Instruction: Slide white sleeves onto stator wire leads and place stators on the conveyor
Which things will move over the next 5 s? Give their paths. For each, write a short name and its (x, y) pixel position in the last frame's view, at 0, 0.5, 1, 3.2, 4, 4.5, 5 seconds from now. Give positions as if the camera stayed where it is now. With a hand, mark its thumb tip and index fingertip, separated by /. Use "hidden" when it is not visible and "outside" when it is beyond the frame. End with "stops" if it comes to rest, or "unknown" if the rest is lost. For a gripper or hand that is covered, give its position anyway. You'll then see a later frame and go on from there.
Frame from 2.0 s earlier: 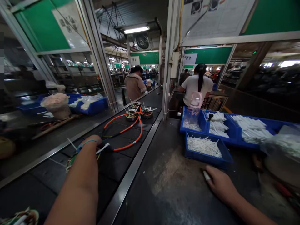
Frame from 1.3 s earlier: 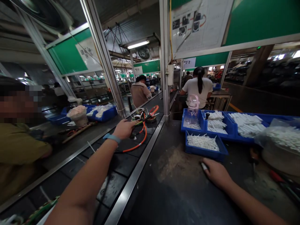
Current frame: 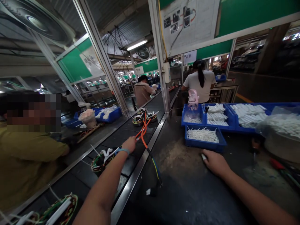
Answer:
stator with orange cable and white sleeves: (152, 117) (152, 117) (152, 117) (213, 184) (215, 181) (216, 177) (218, 184)
stator with orange cable and white sleeves: (138, 120) (131, 129) (122, 142) (122, 142) (122, 142) (122, 142) hidden

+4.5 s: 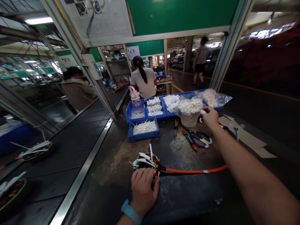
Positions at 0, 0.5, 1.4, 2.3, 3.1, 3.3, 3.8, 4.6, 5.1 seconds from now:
stator with orange cable and white sleeves: (147, 167) (148, 172) stops
thin white cable tie: hidden (171, 156) (163, 203) (166, 202) (165, 203) (166, 203) (163, 198) (157, 184) (158, 185)
left hand: (156, 178)/(157, 172) (155, 184)/(153, 169) (146, 186)/(146, 172) (153, 187)/(151, 171) (153, 188)/(151, 179) (153, 188)/(151, 179) (156, 185)/(153, 177) (154, 182)/(160, 179) (154, 183)/(161, 181)
right hand: (202, 111)/(202, 109) (183, 174)/(180, 173) outside outside outside outside outside (158, 191)/(163, 186) (158, 191)/(163, 186)

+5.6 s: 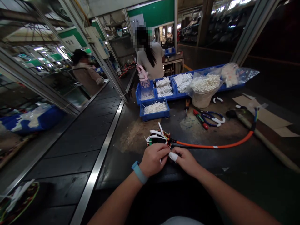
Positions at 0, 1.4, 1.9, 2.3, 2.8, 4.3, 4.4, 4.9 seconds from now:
stator with orange cable and white sleeves: (159, 143) (160, 145) (156, 145) (156, 146) (156, 146) (153, 148) stops
left hand: (167, 155)/(172, 153) (163, 160)/(158, 151) (161, 162)/(156, 154) (158, 164)/(157, 147) (157, 161)/(153, 153) (153, 166)/(151, 155) (155, 169)/(152, 157) (154, 165)/(151, 158)
right hand: (169, 156)/(172, 160) (259, 124)/(255, 112) (191, 131)/(189, 131) (169, 158)/(161, 136) (164, 156)/(159, 136) (165, 156)/(156, 155) (164, 157)/(156, 155) (162, 152)/(160, 150)

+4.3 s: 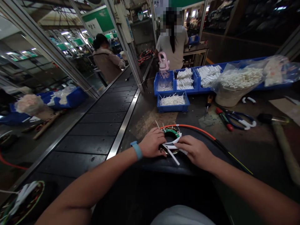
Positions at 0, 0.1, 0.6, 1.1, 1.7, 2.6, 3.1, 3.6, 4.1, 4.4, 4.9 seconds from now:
left hand: (168, 156)/(167, 145) (170, 159)/(167, 148) (168, 155)/(167, 148) (169, 155)/(166, 148) (170, 153)/(166, 148) (169, 160)/(169, 137) (169, 156)/(167, 141) (170, 155)/(167, 138) (166, 152)/(167, 135) (165, 152)/(166, 135) (168, 154)/(169, 137)
right hand: (182, 148)/(172, 146) (182, 149)/(174, 147) (179, 145)/(176, 142) (177, 140)/(176, 140) (175, 161)/(166, 151) (179, 156)/(170, 145) (171, 153)/(167, 148) (171, 153)/(169, 151) (175, 162)/(167, 153) (175, 163)/(166, 156) (172, 144)/(169, 147)

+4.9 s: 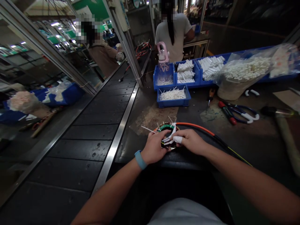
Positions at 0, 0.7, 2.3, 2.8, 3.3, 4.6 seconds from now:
white insulating sleeve: hidden hidden hidden (186, 82) (188, 148) (169, 144)
left hand: (170, 150)/(171, 132) (165, 147)/(172, 134) (166, 146)/(173, 145) (167, 150)/(172, 141) (167, 148)/(172, 135) (169, 147)/(172, 133)
right hand: (174, 139)/(170, 143) (186, 133)/(178, 133) (179, 76)/(179, 75) (189, 83)/(190, 80) (197, 151)/(193, 147) (169, 153)/(166, 148)

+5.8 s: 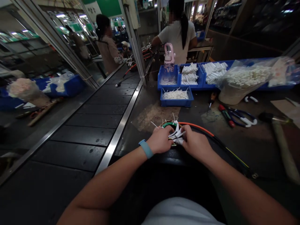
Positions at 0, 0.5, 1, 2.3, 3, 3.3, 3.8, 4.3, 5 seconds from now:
white insulating sleeve: (177, 141) (179, 142) (171, 144) hidden hidden hidden hidden hidden hidden
thin white cable tie: hidden hidden hidden hidden hidden hidden hidden (238, 87) (188, 159)
left hand: (173, 142)/(173, 135) (172, 143)/(175, 134) (166, 142)/(175, 132) (181, 145)/(174, 141) (180, 144)/(176, 138) (179, 143)/(177, 137) (179, 142)/(176, 136) (179, 144)/(177, 136) (175, 145)/(177, 135)
right hand: (182, 140)/(182, 132) (189, 145)/(187, 144) (181, 145)/(179, 143) (179, 140)/(177, 139) (178, 136)/(178, 137) (178, 138)/(177, 137) (249, 80)/(245, 75) (247, 92)/(247, 86) (210, 186)/(206, 184)

